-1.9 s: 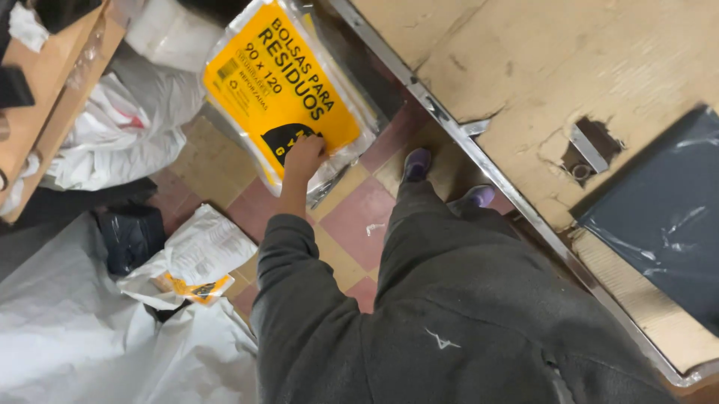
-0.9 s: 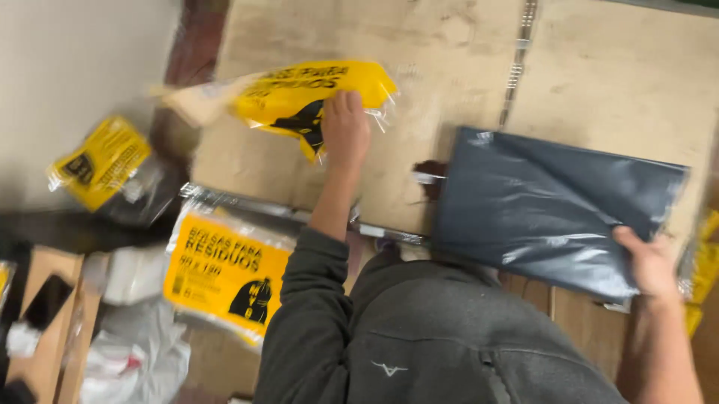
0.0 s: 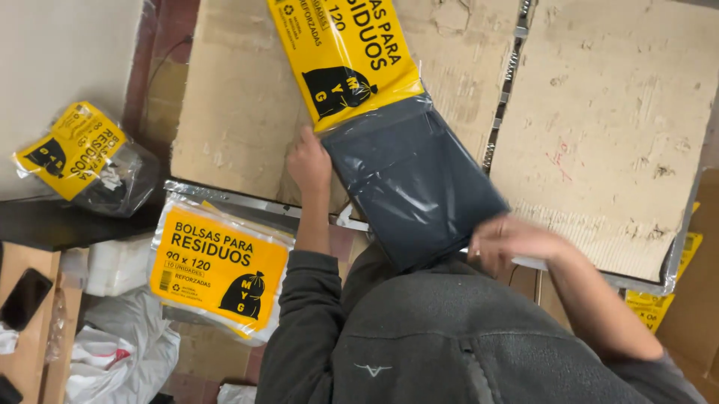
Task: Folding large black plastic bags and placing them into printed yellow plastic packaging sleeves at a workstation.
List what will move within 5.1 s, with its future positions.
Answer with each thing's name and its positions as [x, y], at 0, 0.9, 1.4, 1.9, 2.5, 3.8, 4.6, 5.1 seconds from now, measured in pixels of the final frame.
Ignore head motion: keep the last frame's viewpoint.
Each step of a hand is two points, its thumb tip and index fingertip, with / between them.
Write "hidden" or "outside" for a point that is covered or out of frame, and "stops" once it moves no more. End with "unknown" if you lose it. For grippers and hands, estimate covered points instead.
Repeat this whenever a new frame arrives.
folded black plastic bag: [413, 182] [414, 181] [570, 215] [669, 286] [697, 264] hidden hidden hidden
yellow printed packaging sleeve: [343, 54] [374, 78] [548, 174] [682, 267] outside hidden hidden hidden
folded black plastic bag: hidden hidden hidden hidden outside [451, 111] [496, 47] outside
left hand: [317, 140]/[310, 133] [343, 185]/[349, 160] [476, 215]/[502, 206] [615, 70]/[604, 65] outside [258, 198]/[272, 186] unknown
right hand: [471, 227]/[469, 238] [459, 129]/[463, 133] [653, 185]/[644, 188] [715, 353]/outside [706, 327]/[712, 317] [582, 167]/[575, 169] unknown

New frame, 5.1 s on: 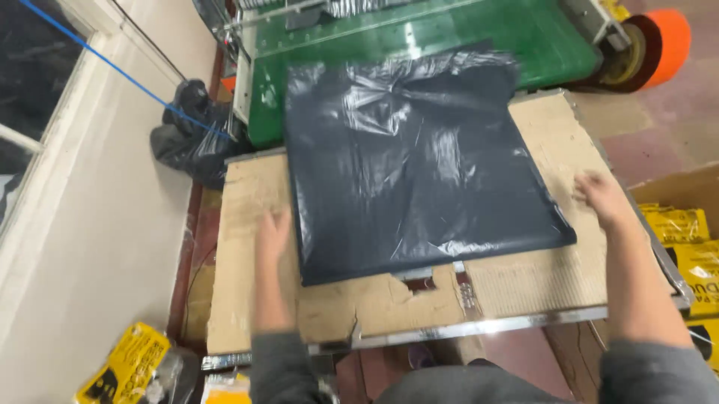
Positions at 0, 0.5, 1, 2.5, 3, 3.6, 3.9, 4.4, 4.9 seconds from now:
folded black plastic bag: [416, 163] [420, 172] [439, 223] [459, 232] [451, 247] [444, 238] [435, 248] [442, 258] [439, 253]
left hand: [287, 209]/[274, 207] [310, 249]/[305, 247] [367, 320]/[346, 305] [305, 181]/[339, 184] [324, 192]/[323, 182] [314, 281]/[317, 273] [342, 306]/[345, 293] [383, 261]/[361, 240] [351, 322]/[338, 280]
right hand: [575, 175]/[572, 176] [564, 220]/[572, 225] [545, 311]/[553, 288] [567, 181]/[565, 167] [554, 170]/[549, 159] [590, 250]/[588, 244] [539, 291]/[542, 270] [488, 247]/[504, 220] [453, 254]/[462, 225]

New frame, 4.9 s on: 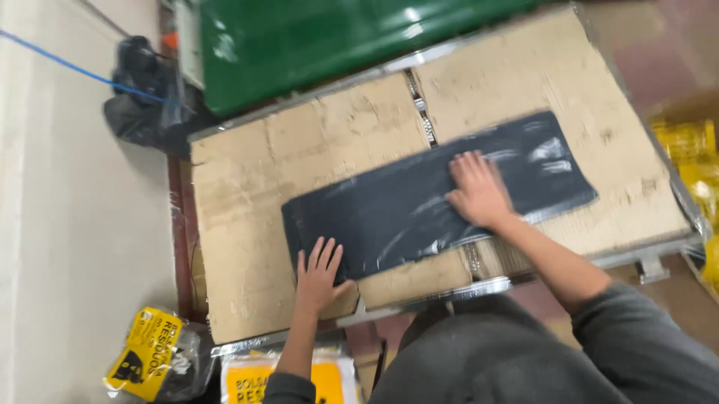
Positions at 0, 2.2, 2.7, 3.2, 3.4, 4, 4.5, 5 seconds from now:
folded black plastic bag: [436, 196] hidden hidden hidden [519, 213] [463, 242] [465, 242] [476, 237]
yellow printed packaging sleeve: [275, 382] outside [259, 394] [170, 351] [211, 255] [296, 199] [292, 216] [295, 218]
left hand: [352, 277]/[333, 238] [322, 400]/[322, 397] [311, 388]/[310, 386] [203, 366]/[201, 357] [300, 234]/[293, 226] [352, 215]/[349, 215] [343, 241]/[344, 241] [354, 243]/[341, 243]

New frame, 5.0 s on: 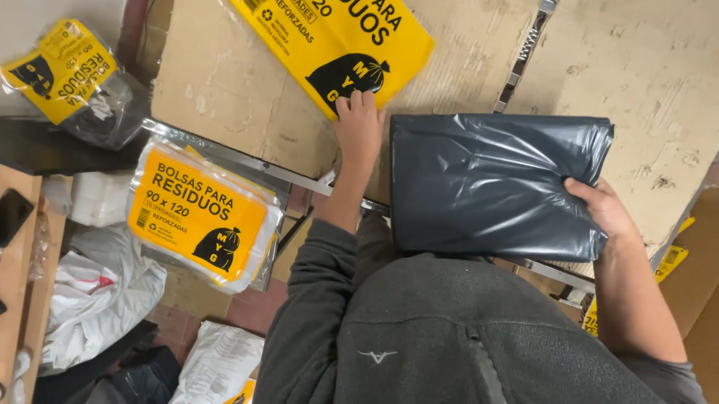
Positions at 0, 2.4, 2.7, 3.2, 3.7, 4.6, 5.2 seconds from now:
folded black plastic bag: [497, 185] outside outside hidden hidden hidden hidden
yellow printed packaging sleeve: [335, 39] outside outside outside stops
folded black plastic bag: hidden outside outside outside [663, 79] [576, 189] [539, 295]
right hand: [566, 182]/[558, 172] outside outside outside [701, 128]/[707, 121] outside/[693, 293] outside

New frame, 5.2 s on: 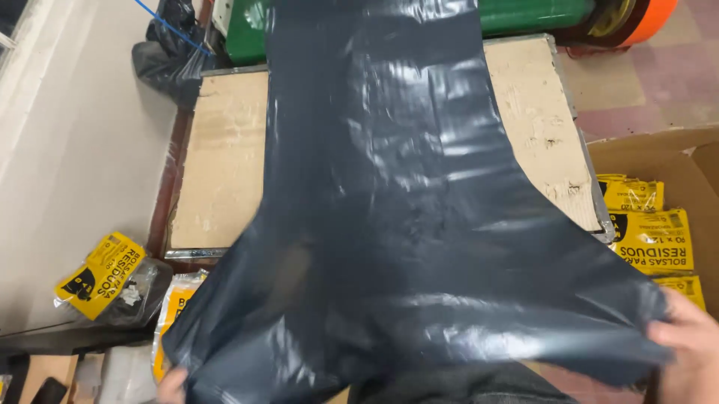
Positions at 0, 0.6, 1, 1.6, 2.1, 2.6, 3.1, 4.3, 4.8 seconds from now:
folded black plastic bag: [393, 213] [379, 103] [380, 125] [376, 115] [387, 150] [380, 165] [383, 145] [388, 179] [396, 156]
left hand: [204, 351]/[221, 335] [267, 131]/[254, 133] [264, 195]/[257, 202] [395, 130]/[389, 105] [336, 87]/[343, 91] [254, 105]/[266, 117] [269, 99]/[270, 90] [380, 178]/[371, 149] [300, 222]/[304, 197]
right hand: [624, 318]/[594, 288] [523, 124]/[523, 136] [508, 199]/[519, 210] [416, 112]/[419, 90] [478, 88]/[484, 85] [508, 122]/[502, 113] [495, 77]/[496, 69] [386, 165]/[398, 137] [359, 201]/[366, 170]

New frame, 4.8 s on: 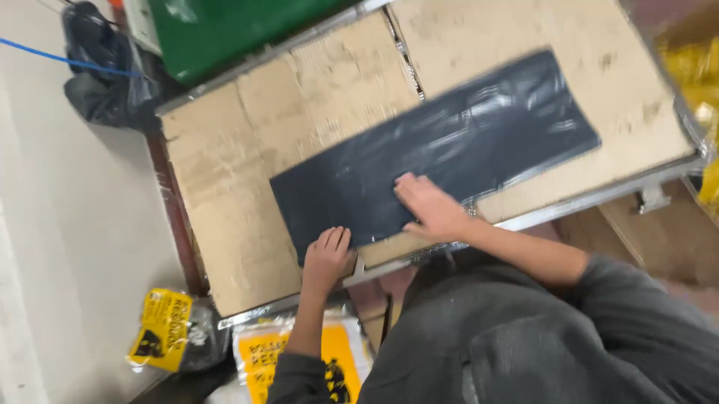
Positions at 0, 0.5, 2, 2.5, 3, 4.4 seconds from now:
folded black plastic bag: [433, 157] [469, 166] hidden hidden [462, 197] [337, 262]
yellow printed packaging sleeve: [294, 361] [294, 361] [252, 400] [250, 385] [186, 314] [245, 224]
left hand: [354, 262]/[347, 236] [398, 189]/[402, 195] [319, 390]/[305, 390] [281, 398]/[278, 400] [233, 276]/[216, 273] [279, 292]/[266, 278]
right hand: [410, 226]/[404, 186] [454, 235]/[444, 235] unknown

